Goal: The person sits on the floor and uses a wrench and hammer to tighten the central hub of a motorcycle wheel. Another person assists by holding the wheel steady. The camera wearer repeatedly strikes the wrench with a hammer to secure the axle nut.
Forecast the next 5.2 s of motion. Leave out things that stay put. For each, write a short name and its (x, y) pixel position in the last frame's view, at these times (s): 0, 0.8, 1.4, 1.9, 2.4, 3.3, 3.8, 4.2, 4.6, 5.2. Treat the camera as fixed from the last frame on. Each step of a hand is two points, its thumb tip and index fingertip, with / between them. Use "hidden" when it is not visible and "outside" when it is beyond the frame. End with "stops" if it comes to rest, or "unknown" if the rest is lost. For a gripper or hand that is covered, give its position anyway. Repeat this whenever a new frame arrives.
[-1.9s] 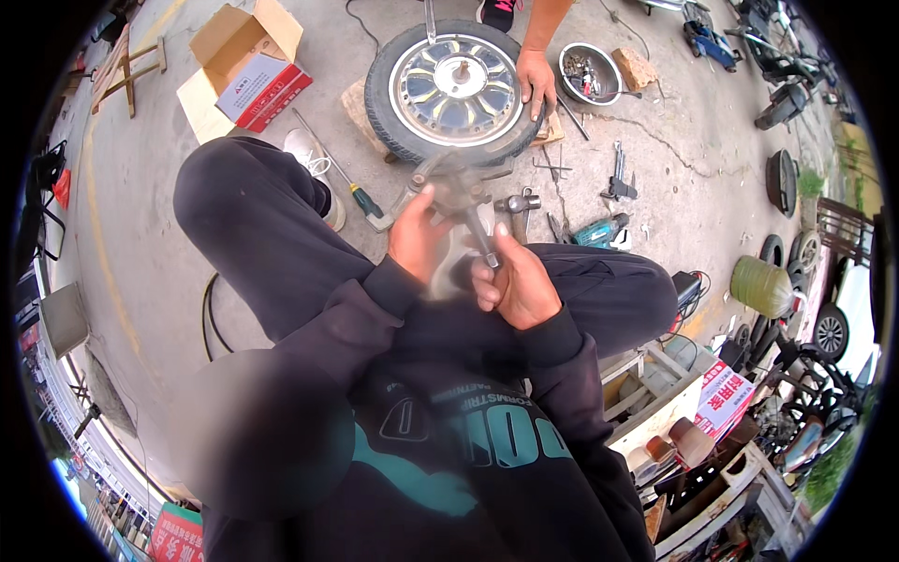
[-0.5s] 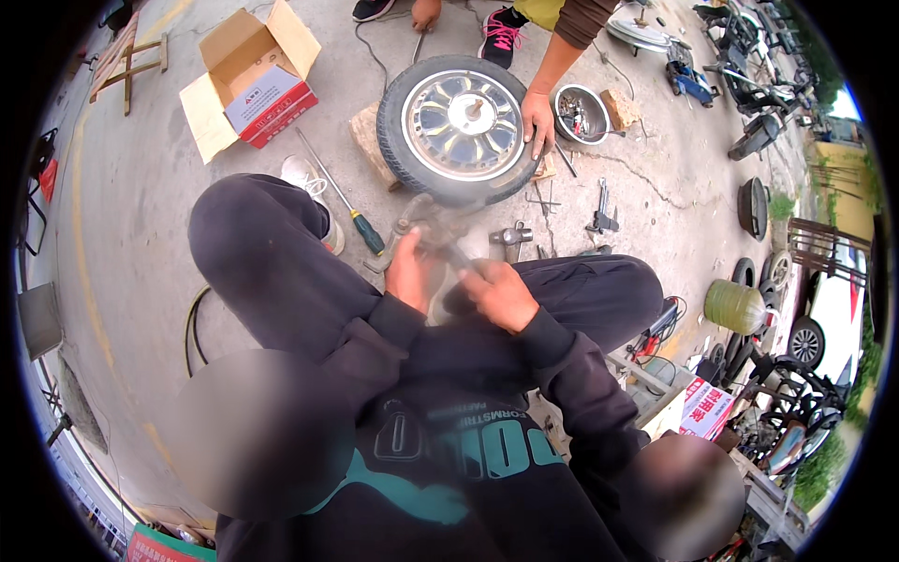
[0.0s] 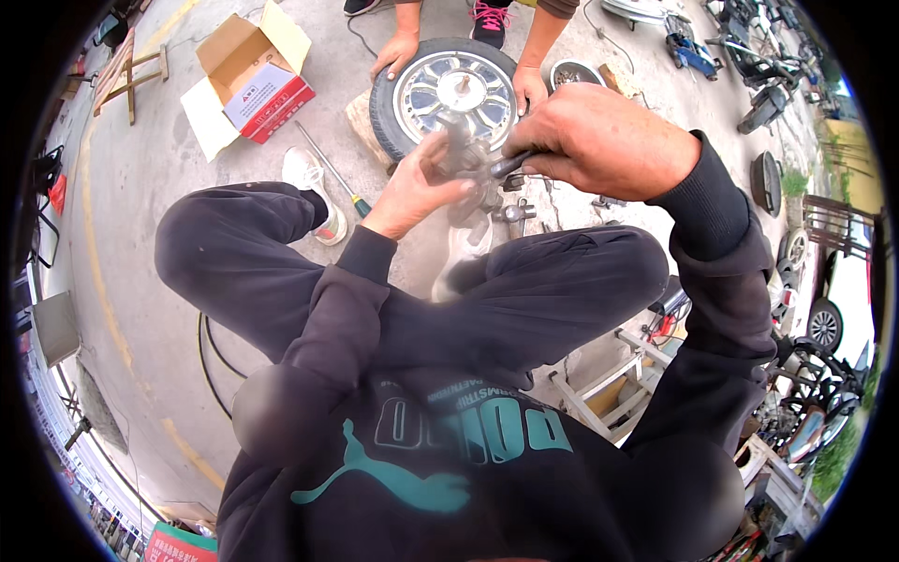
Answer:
metal gear puller: (471, 162) (493, 50) (475, 52) (475, 61) (466, 67) (477, 66) stops
left hand: (470, 186)/(461, 142) (482, 70)/(478, 50) (461, 64)/(466, 46) (458, 72)/(466, 49) (449, 75)/(458, 51) (464, 78)/(475, 53) (459, 78)/(470, 56) stops
right hand: (537, 166)/(524, 155) (509, 86)/(520, 69) (494, 75)/(510, 74) (488, 81)/(499, 81) (479, 87)/(488, 75) (489, 37)/(512, 38) (492, 30)/(511, 30) (491, 32)/(513, 26) (489, 33)/(513, 31) (498, 36)/(520, 34)

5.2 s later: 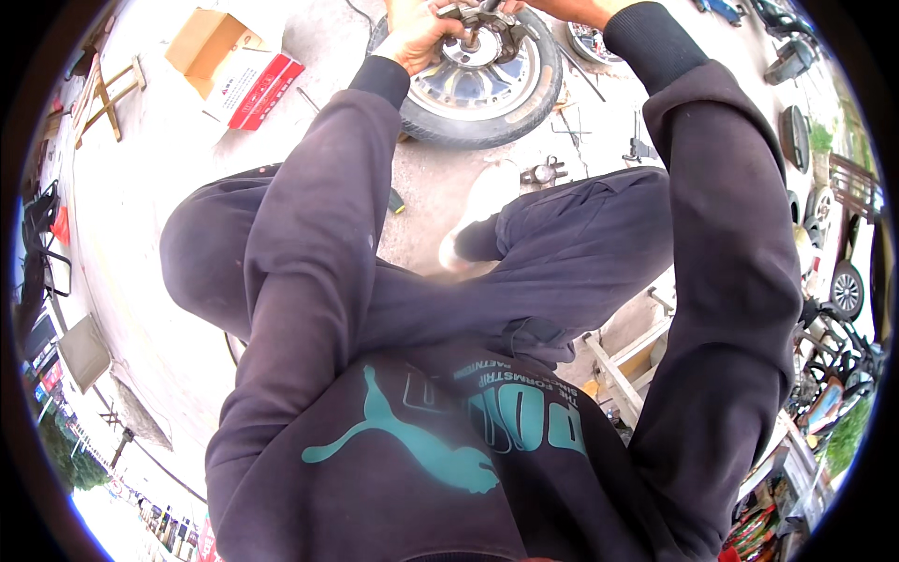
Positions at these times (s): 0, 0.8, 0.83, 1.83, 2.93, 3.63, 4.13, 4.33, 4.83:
left hand: (456, 37)/(472, 6) (457, 34)/(471, 4) (457, 35)/(472, 4) (455, 37)/(471, 6) (462, 30)/(466, 10) (472, 32)/(475, 5) (473, 35)/(478, 7) (470, 33)/(475, 4) (476, 37)/(485, 10)
right hand: outside outside outside outside outside outside (493, 3)/outside (498, 3)/outside (507, 3)/outside

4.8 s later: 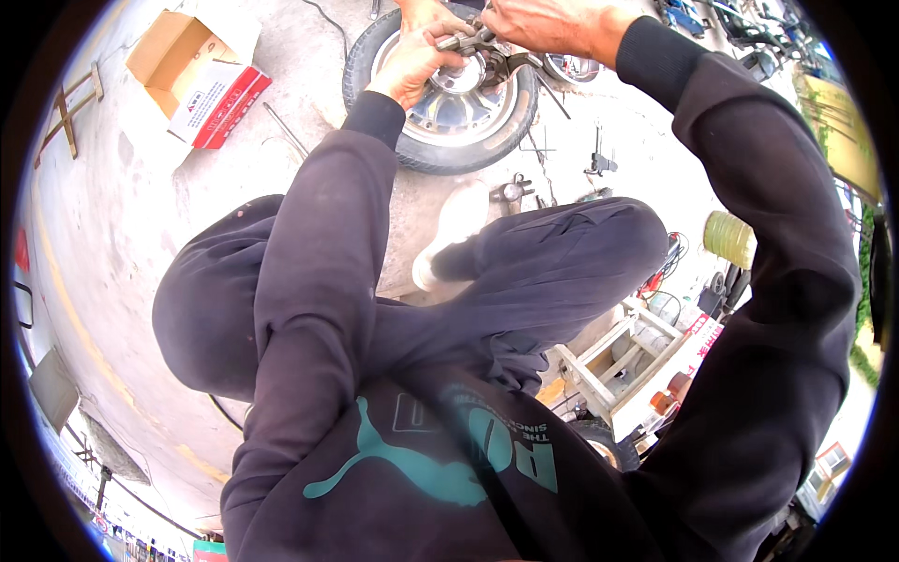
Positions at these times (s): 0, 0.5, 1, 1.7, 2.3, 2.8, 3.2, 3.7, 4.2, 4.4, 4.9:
metal gear puller: (479, 42) (491, 58) (486, 52) (443, 33) (465, 40) (478, 32) (492, 29) (471, 42) (465, 43) (466, 44) (481, 51)
large adjustable wrench: hidden hidden hidden hidden (509, 264) (601, 218) (605, 104) (571, 83) (564, 87) (560, 88) (443, 96)
left hand: (475, 65)/(487, 36) (483, 53)/(477, 36) (506, 50)/(494, 35) (442, 33)/(427, 44) (468, 47)/(458, 25) (490, 46)/(473, 10) (498, 51)/(479, 15) (488, 55)/(478, 20) (482, 56)/(474, 21) (476, 53)/(474, 19) (466, 53)/(459, 20)
right hand: (515, 36)/(527, 29) (498, 23)/(512, 15) (487, 30)/(496, 12) (532, 239)/(543, 235) (488, 245)/(490, 240) (589, 211)/(596, 198) (584, 71)/(567, 81) (546, 41)/(528, 57) (525, 34)/(515, 57) (522, 35)/(513, 58) (406, 223)/(406, 150)

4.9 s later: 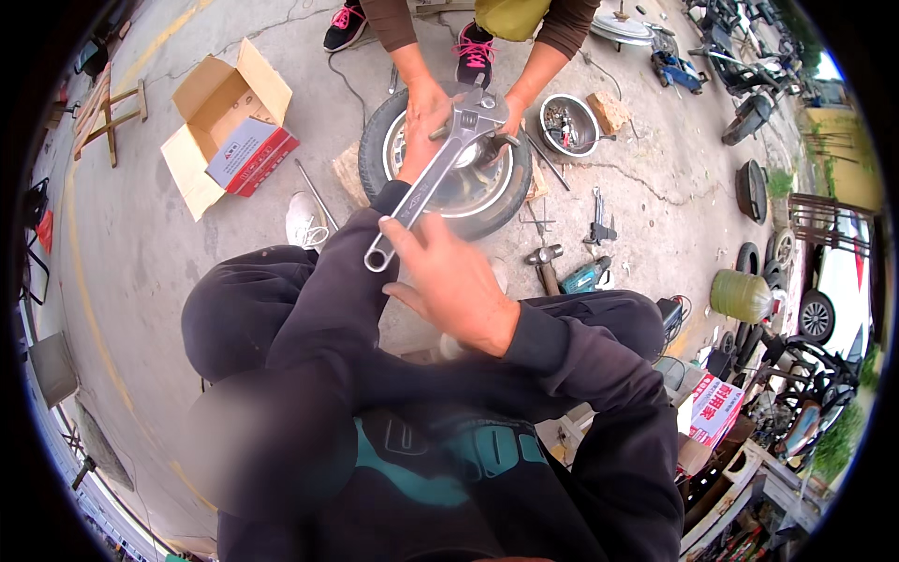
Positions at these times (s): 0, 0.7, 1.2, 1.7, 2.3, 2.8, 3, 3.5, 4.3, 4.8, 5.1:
metal gear puller: (482, 132) (491, 141) (475, 129) (474, 137) (483, 150) (481, 138) (455, 138) (460, 135) (466, 129) (453, 130) (463, 135)
large adjustable wrench: (434, 174) (466, 86) (545, 131) (477, 190) (458, 104) (520, 89) (485, 86) (494, 129) (538, 158) (487, 194) (441, 190)
left hand: (468, 134)/(463, 103) (494, 147)/(482, 118) (487, 138)/(481, 107) (477, 140)/(480, 105) (480, 153)/(475, 126) (492, 145)/(485, 111) (485, 144)/(479, 112) (461, 127)/(465, 114) (475, 129)/(476, 109) (459, 128)/(470, 110) (459, 127)/(462, 109)
right hand: (400, 279)/(402, 218) (392, 27)/(401, 4) (590, 152)/(607, 154) (459, 273)/(455, 258) (336, 53)/(338, 44) (535, 33)/(567, 29) (537, 60)/(547, 23) (567, 106)/(591, 89) (547, 184)/(587, 208) (485, 225)/(471, 256) (429, 224)/(401, 247)

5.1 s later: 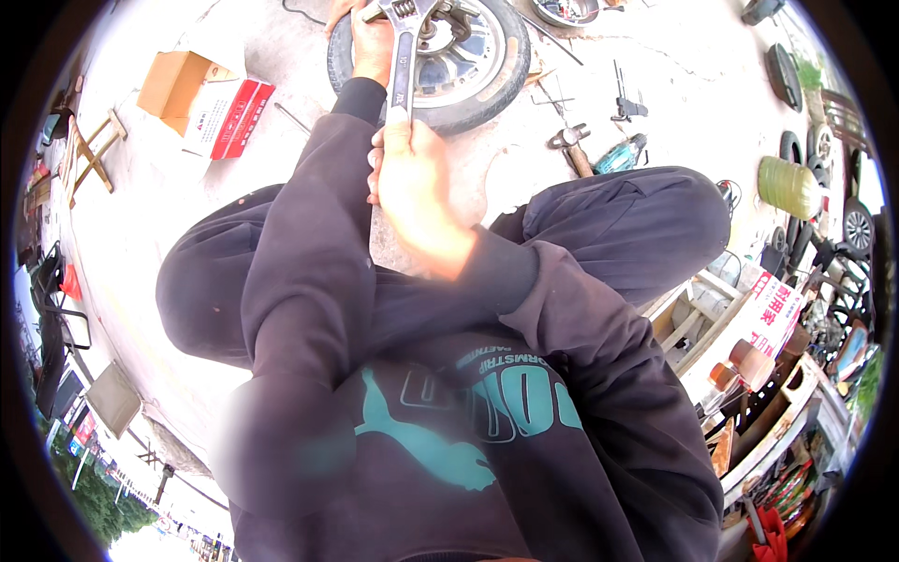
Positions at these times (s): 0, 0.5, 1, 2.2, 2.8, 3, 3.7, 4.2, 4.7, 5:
metal gear puller: (421, 17) (438, 20) outside (407, 9) (396, 30) (419, 9) (429, 6) (439, 2) stops
large adjustable wrench: (402, 73) (360, 75) (352, 46) (548, 168) stops
ball-peen hammer with wooden handle: (577, 153) (577, 153) (577, 153) (577, 153) (580, 159) (615, 127) outside outside outside hidden
left hand: (413, 10)/outside (432, 15)/outside (439, 10)/outside (416, 16)/(391, 4) (411, 39)/(387, 6) (435, 22)/outside (440, 26)/outside stops
right hand: (396, 113)/(374, 149) (305, 89)/(289, 120) (316, 17)/(291, 60) (566, 195)/(574, 197) (582, 195)/(595, 179) (621, 156)/(627, 155) (490, 20)/(525, 18) (488, 34)/(526, 40) (520, 13)/(548, 31) outside

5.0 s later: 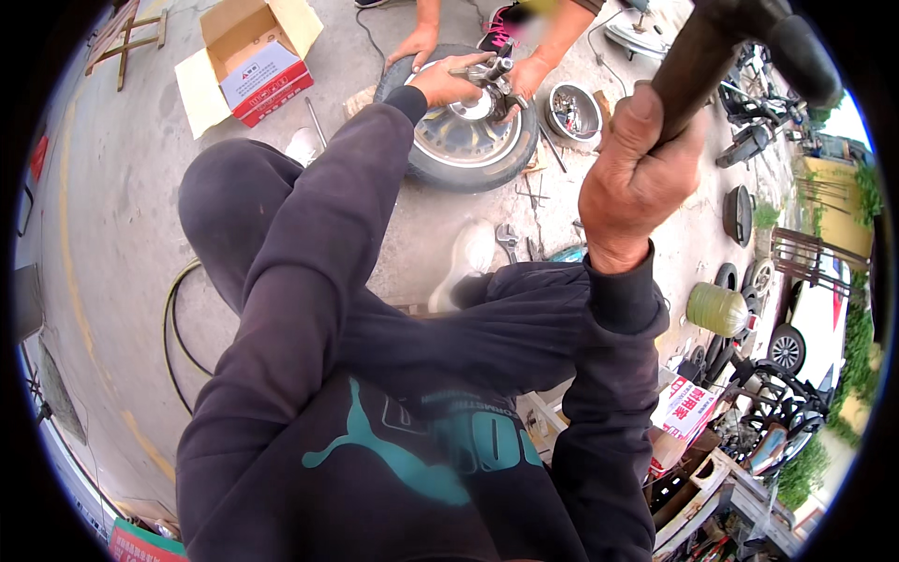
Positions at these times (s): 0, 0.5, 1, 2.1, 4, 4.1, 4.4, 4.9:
ball-peen hammer with wooden handle: (695, 70) (651, 76) (574, 81) (650, 94) (569, 74) (574, 68) (573, 98) (573, 68)
left hand: (476, 94)/(494, 58) (478, 92)/(498, 58) (478, 92)/(496, 59) (478, 89)/(493, 59) (473, 87)/(485, 61) (472, 87)/(484, 60) (478, 85)/(485, 58) (469, 91)/(476, 65)
right hand: (604, 90)/(613, 101) (582, 100)/(600, 105) (563, 103)/(580, 122) (593, 99)/(601, 113) (557, 94)/(576, 109) (569, 86)/(584, 101) (570, 98)/(582, 110) (563, 90)/(577, 105)

